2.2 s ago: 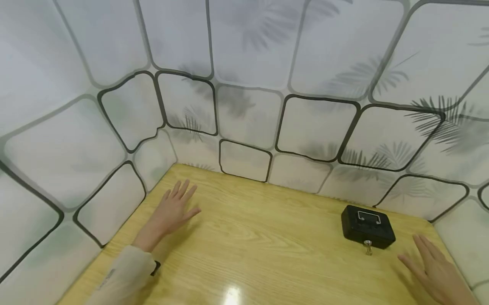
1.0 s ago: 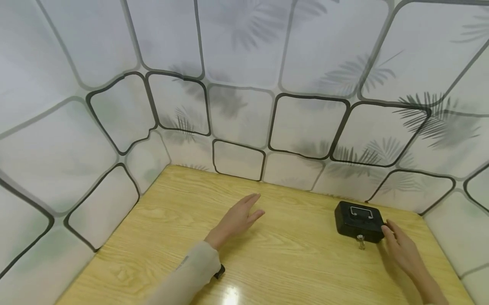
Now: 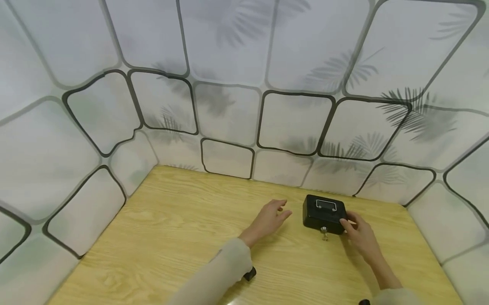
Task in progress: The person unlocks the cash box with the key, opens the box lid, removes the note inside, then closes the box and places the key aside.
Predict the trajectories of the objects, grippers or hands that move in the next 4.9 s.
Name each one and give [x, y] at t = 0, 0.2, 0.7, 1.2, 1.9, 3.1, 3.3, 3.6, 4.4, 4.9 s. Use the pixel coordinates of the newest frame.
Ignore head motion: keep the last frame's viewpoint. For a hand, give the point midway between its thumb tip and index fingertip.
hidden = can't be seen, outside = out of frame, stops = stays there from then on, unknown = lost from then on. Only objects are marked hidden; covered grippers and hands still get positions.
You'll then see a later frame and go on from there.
black cash box: [325, 214] [315, 214] [296, 215] [280, 213] [266, 211] stops
small silver key with ring: [324, 233] [324, 233] [324, 233] [324, 233] [324, 233] [324, 233] [324, 233] [324, 233] [259, 227] [259, 227]
left hand: [288, 205] [291, 205] [281, 205] [266, 205] [251, 203] [251, 202] [251, 203] stops
right hand: [341, 215] [333, 216] [311, 216] [295, 215] [281, 213] [280, 215] [282, 218] [277, 224] [260, 233] [260, 235]

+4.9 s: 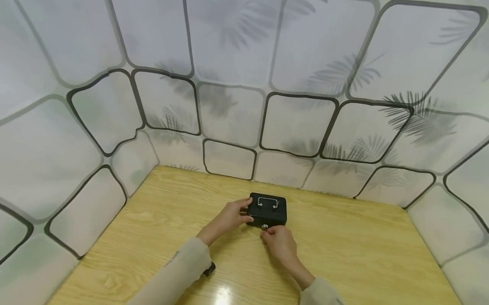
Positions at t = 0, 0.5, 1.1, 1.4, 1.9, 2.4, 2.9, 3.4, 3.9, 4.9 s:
right hand: [261, 236] [260, 234] [261, 233] [261, 234] [261, 234] [261, 233] [266, 235] [286, 219] [281, 212] [283, 207]

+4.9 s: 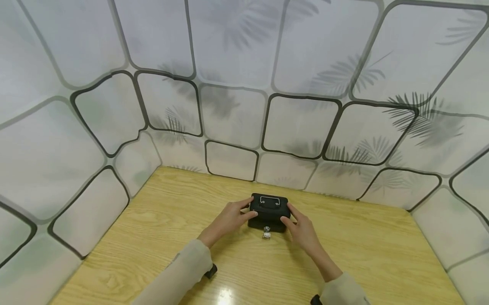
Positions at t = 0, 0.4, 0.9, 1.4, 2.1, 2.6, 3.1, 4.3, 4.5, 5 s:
left hand: [256, 204] [255, 196] [256, 188] [254, 187] [252, 189] [250, 193] [251, 199] [252, 208] stops
right hand: [285, 209] [285, 203] [283, 196] [285, 188] [290, 187] [288, 188] [289, 191] [283, 209] [280, 210] [278, 215]

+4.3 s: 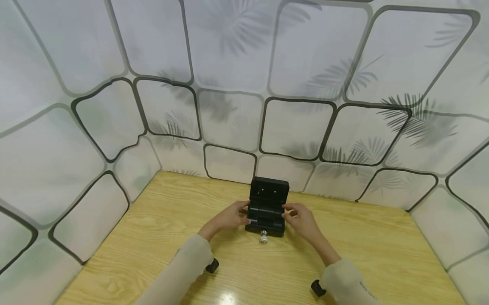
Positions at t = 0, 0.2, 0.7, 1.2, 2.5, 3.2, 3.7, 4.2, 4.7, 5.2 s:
black plastic coin tray: [265, 218] [265, 218] [265, 218] [265, 218] [265, 218] [264, 217] [265, 217] [266, 217] [268, 215] [281, 212]
right hand: [282, 211] [278, 212] [277, 217] [276, 217] [273, 218] [269, 219] [269, 219] [270, 218] [272, 215] [284, 214]

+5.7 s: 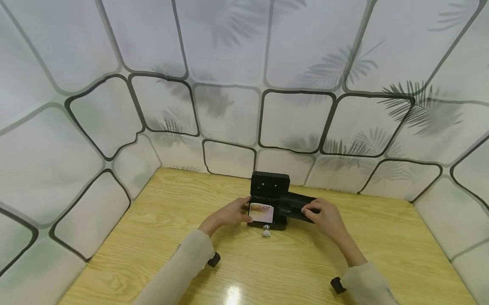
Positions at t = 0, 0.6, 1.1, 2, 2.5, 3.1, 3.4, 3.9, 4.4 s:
black plastic coin tray: [297, 207] [321, 207] [322, 207] [318, 204] stops
right hand: [302, 211] [325, 211] [325, 210] [319, 208] [318, 207] [320, 204] [322, 202] [315, 198] [290, 203]

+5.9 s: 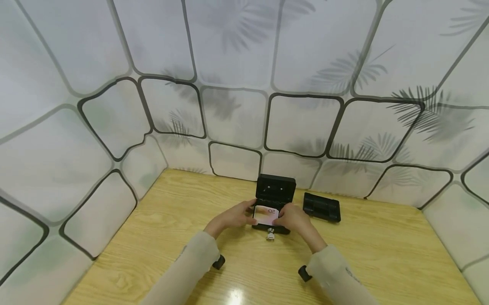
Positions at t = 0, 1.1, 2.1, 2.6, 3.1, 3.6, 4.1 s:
pink-orange 20 banknote: [266, 215] [265, 215] [265, 214] [266, 210] [272, 201] [292, 200] [328, 214]
right hand: [275, 224] [274, 222] [271, 217] [273, 212] [278, 204] [299, 203] [334, 216]

